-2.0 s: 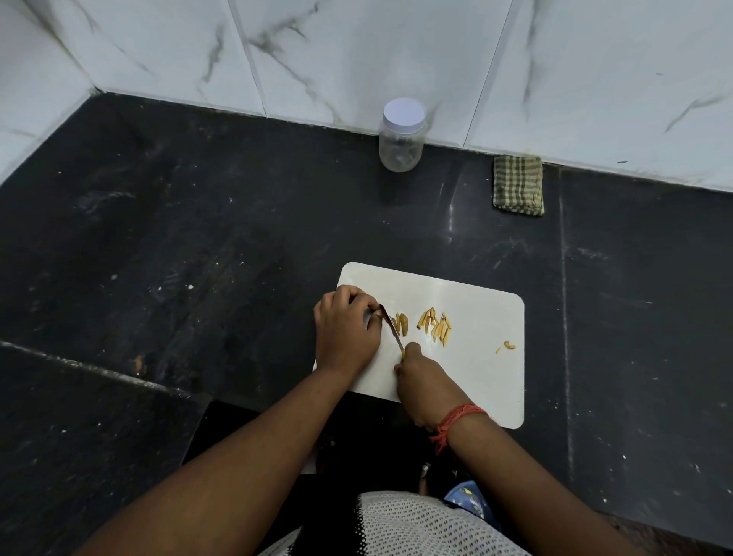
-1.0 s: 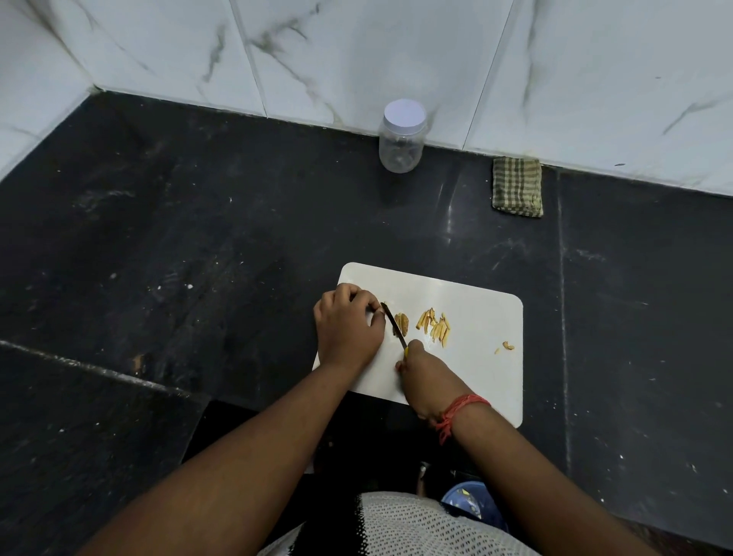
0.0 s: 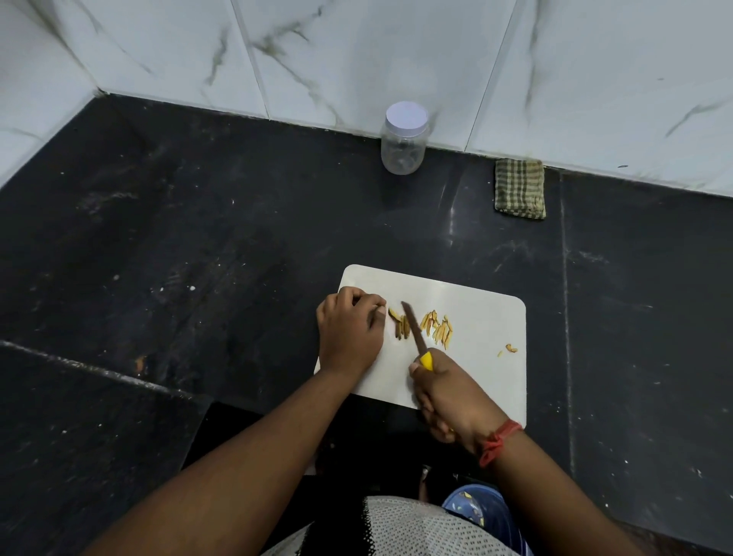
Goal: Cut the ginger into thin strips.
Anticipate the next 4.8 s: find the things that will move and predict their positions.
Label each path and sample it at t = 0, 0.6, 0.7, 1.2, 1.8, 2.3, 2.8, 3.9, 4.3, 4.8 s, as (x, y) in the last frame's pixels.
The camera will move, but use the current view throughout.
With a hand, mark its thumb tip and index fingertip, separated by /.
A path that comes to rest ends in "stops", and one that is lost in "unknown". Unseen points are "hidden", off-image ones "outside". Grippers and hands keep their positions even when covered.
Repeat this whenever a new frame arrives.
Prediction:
yellow-handled knife: (417, 336) (410, 330) (407, 331) (411, 359) (406, 336) (403, 340) (404, 339) (398, 343) (405, 340) (406, 338)
right hand: (413, 360)/(418, 379) (408, 352)/(413, 363) (406, 354)/(412, 363) (410, 386)/(411, 386) (405, 358)/(411, 369) (400, 358)/(405, 369) (400, 356)/(406, 367) (396, 358)/(402, 369) (403, 358)/(409, 368) (402, 357)/(407, 369)

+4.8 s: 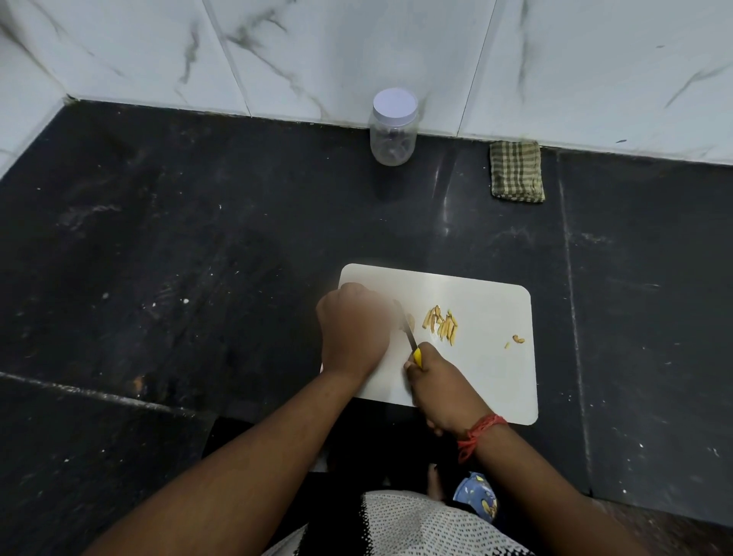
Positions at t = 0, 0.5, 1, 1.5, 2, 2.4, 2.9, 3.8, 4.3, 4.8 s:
left hand: (379, 311)/(378, 310) (372, 313)/(378, 307) (377, 312)/(383, 306) (375, 324)/(368, 322) (370, 317)/(365, 320) (380, 325)/(375, 322) stops
right hand: (408, 358)/(414, 370) (411, 356)/(418, 366) (411, 358)/(417, 368) (416, 353)/(421, 363) (419, 354)/(425, 364) (413, 355)/(419, 366) (407, 360)/(416, 371) (402, 363)/(409, 369) (412, 372)/(415, 373) (428, 393)/(427, 387)

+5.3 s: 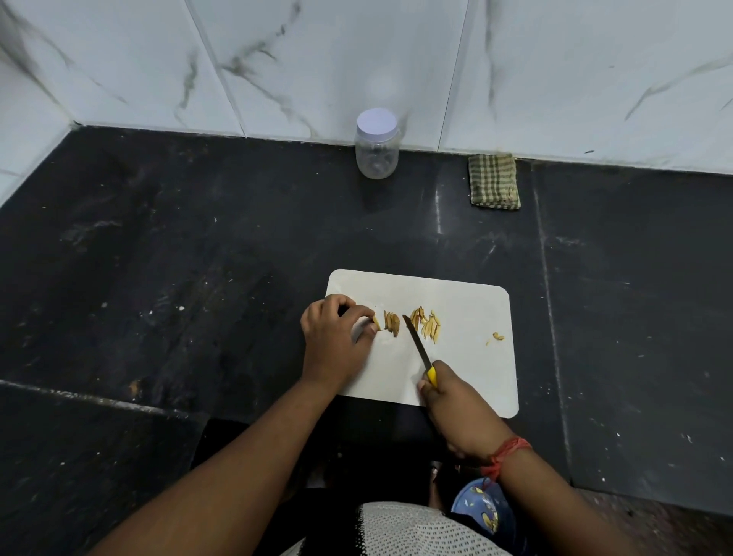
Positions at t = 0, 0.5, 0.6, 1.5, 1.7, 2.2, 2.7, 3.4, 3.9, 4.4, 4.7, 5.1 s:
yellow-handled knife: (421, 351) (436, 339) (438, 340) (432, 359) (425, 365) (412, 366) (409, 362) (424, 388) (427, 377) (410, 372) stops
small stack of ginger slices: (392, 323) (395, 327) (400, 328) (397, 340) (397, 342) (399, 347) stops
left hand: (371, 324)/(371, 317) (396, 327)/(396, 319) (398, 330)/(399, 323) (398, 348)/(391, 329) (392, 346)/(389, 330) (395, 347)/(390, 334) (396, 348)/(390, 337) (394, 346)/(390, 335) (384, 347)/(386, 336) stops
right hand: (420, 375)/(425, 386) (432, 364)/(439, 377) (434, 364)/(441, 378) (428, 385)/(437, 398) (421, 390)/(432, 402) (414, 395)/(421, 405) (417, 400)/(418, 398) (437, 431)/(439, 430) (427, 405)/(431, 412) (412, 400)/(420, 407) (409, 398)/(417, 405) (411, 402)/(412, 403)

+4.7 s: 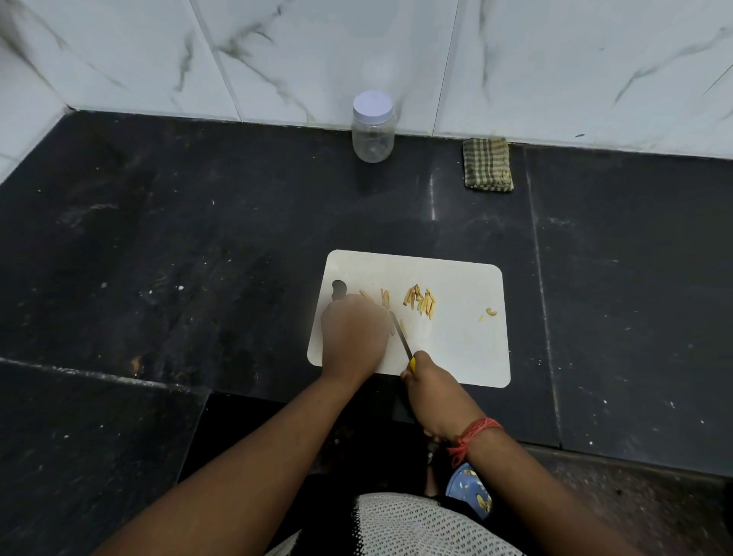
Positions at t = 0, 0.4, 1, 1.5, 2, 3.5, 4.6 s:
yellow-handled knife: (404, 343) (402, 343) (402, 340) (416, 367) (408, 349) (406, 351) (403, 353)
right hand: (405, 369)/(413, 375) (407, 372)/(409, 374) (418, 383)/(413, 374) (430, 406)/(431, 403) (413, 376)/(418, 381) (413, 389)/(417, 404) (408, 383)/(417, 389)

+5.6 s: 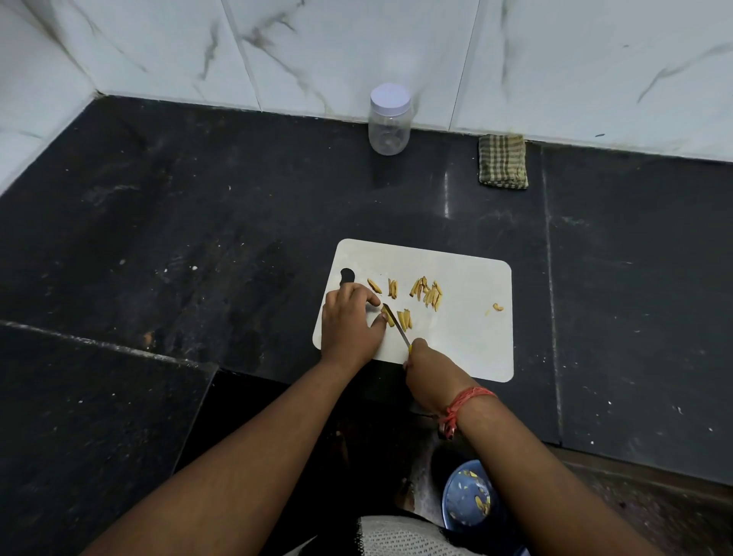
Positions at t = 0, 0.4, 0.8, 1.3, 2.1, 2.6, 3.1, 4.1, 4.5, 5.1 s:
yellow-handled knife: (400, 328) (405, 341) (410, 353) (423, 348) (403, 335) (399, 331) (405, 342) (420, 350) (415, 342) (489, 328)
left hand: (382, 316)/(375, 306) (383, 316)/(376, 305) (382, 316)/(378, 308) (379, 314)/(379, 308) (382, 315)/(377, 309) (381, 315)/(378, 310) (381, 316)/(380, 311) (369, 306)/(377, 299) (392, 321)/(392, 304) (437, 312)/(425, 314)
right hand: (412, 364)/(413, 362) (418, 381)/(419, 376) (427, 393)/(428, 386) (420, 372)/(430, 383) (410, 363)/(415, 366) (412, 364)/(412, 361) (412, 379)/(411, 378) (413, 375)/(418, 390) (409, 369)/(416, 386) (471, 351)/(476, 363)

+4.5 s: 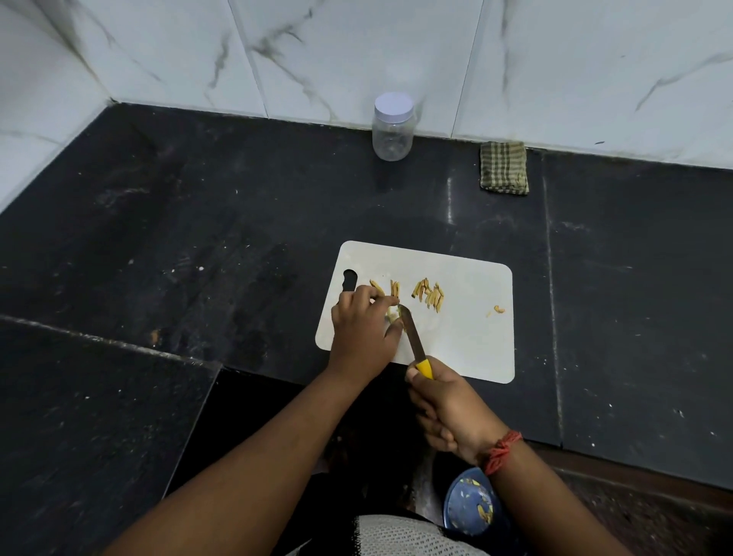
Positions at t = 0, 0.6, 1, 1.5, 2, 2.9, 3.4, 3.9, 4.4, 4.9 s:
yellow-handled knife: (416, 342) (488, 328) (540, 351) (515, 337) (468, 325) (517, 332) (553, 335) (542, 338) (541, 337) (537, 308)
pale ginger sliver: (394, 312) hidden hidden hidden hidden (477, 301) (490, 303) (487, 299) (487, 298) (480, 297)
left hand: (394, 322)/(393, 305) (438, 313)/(426, 315) (508, 303)/(490, 292) (412, 312)/(414, 302) (383, 326)/(382, 315) (473, 294)/(472, 296) (471, 300)/(473, 302) (475, 293)/(482, 282) (481, 289)/(478, 284) (483, 290)/(479, 296)
right hand: (409, 368)/(417, 385) (471, 350)/(476, 363) (515, 370)/(521, 386) (494, 358)/(495, 370) (452, 347)/(453, 363) (496, 342)/(499, 357) (530, 352)/(530, 370) (520, 356)/(518, 370) (518, 354)/(519, 371) (508, 321)/(504, 326)

